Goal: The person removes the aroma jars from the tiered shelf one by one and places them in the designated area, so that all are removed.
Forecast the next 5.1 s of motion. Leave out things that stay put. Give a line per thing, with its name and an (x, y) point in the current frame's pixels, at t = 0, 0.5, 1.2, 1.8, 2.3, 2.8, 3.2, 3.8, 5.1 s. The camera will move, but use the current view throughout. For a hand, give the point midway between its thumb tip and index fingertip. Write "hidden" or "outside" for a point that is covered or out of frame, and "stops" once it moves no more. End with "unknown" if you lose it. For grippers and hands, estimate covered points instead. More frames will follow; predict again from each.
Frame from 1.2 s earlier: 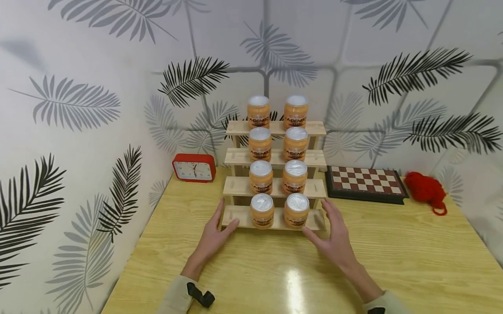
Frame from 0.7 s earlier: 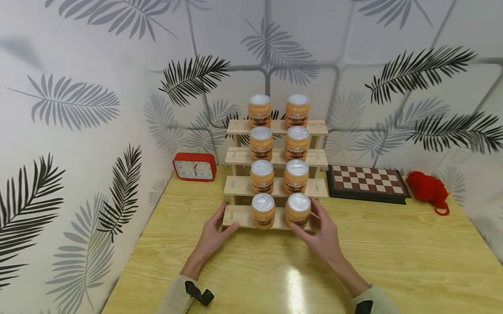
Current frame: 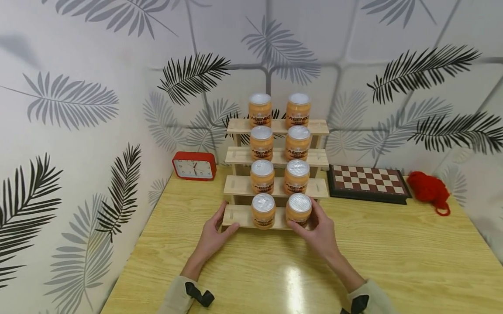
orange aroma jar with white lid: (299, 210) (304, 210) (328, 213) (354, 206) (354, 202) (351, 200) stops
right hand: (293, 205) (298, 206) (321, 209) (344, 202) (346, 197) (342, 196) (342, 195) (339, 197) (329, 199)

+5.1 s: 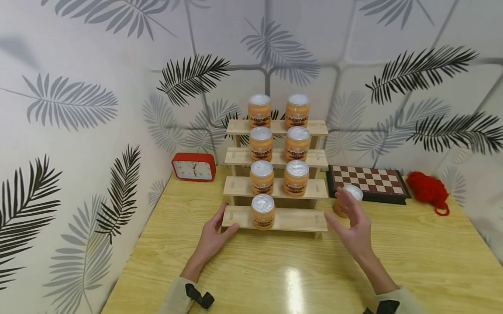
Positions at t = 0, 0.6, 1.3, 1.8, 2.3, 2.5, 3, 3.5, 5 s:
orange aroma jar with white lid: (263, 211) (263, 211) (263, 211) (263, 211) (263, 211) (264, 211) (263, 211) (265, 212) (297, 212)
right hand: (329, 199) (290, 211) (271, 210) (265, 207) (264, 207) (264, 207) (261, 207) (263, 207) (293, 209)

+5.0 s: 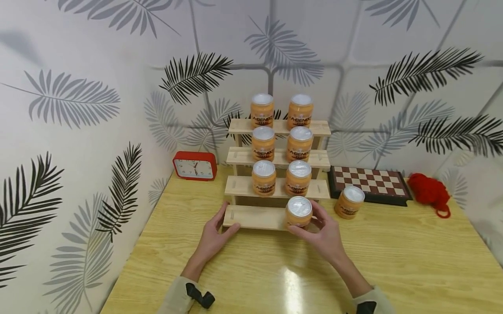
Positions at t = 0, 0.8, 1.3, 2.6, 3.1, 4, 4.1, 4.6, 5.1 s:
orange aroma jar with white lid: (299, 213) (332, 208) (351, 209) (380, 212) (378, 207) stops
right hand: (295, 209) (328, 204) (344, 204) (371, 205) (370, 201) (369, 202) (369, 201) (379, 191) (375, 183)

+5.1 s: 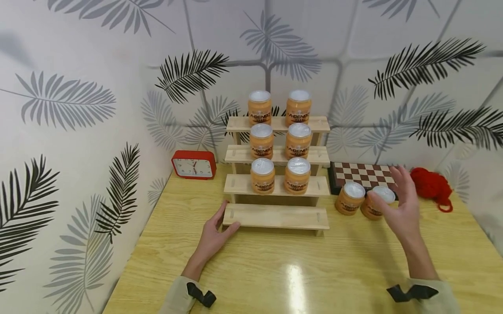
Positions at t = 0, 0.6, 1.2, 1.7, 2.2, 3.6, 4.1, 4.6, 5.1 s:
orange aroma jar with white lid: (297, 175) (297, 175) (297, 175) (297, 175) (298, 174) (298, 174) (300, 175) (308, 176) (322, 178)
right hand: (375, 179) (343, 175) (311, 175) (302, 173) (292, 172) (292, 172) (294, 173) (301, 173) (315, 175)

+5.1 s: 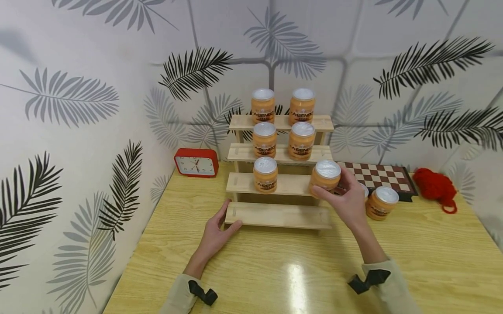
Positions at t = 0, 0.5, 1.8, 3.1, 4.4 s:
orange aroma jar with white lid: (325, 178) (345, 180) (414, 187) (414, 206) (412, 208)
right hand: (318, 175) (337, 176) (399, 183) (404, 197) (413, 187)

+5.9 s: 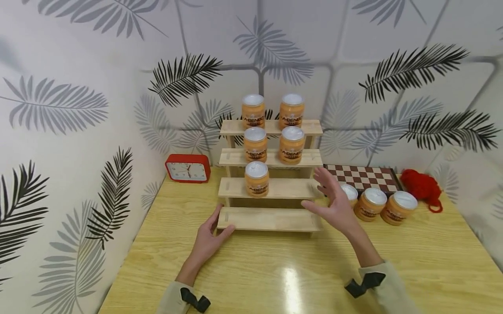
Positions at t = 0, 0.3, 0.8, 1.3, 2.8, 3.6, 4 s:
orange aroma jar with white lid: (256, 179) (256, 179) (256, 179) (257, 178) (257, 177) (262, 178) (273, 181)
right hand: (308, 182) (289, 179) (274, 178) (263, 176) (255, 174) (260, 175) (270, 177)

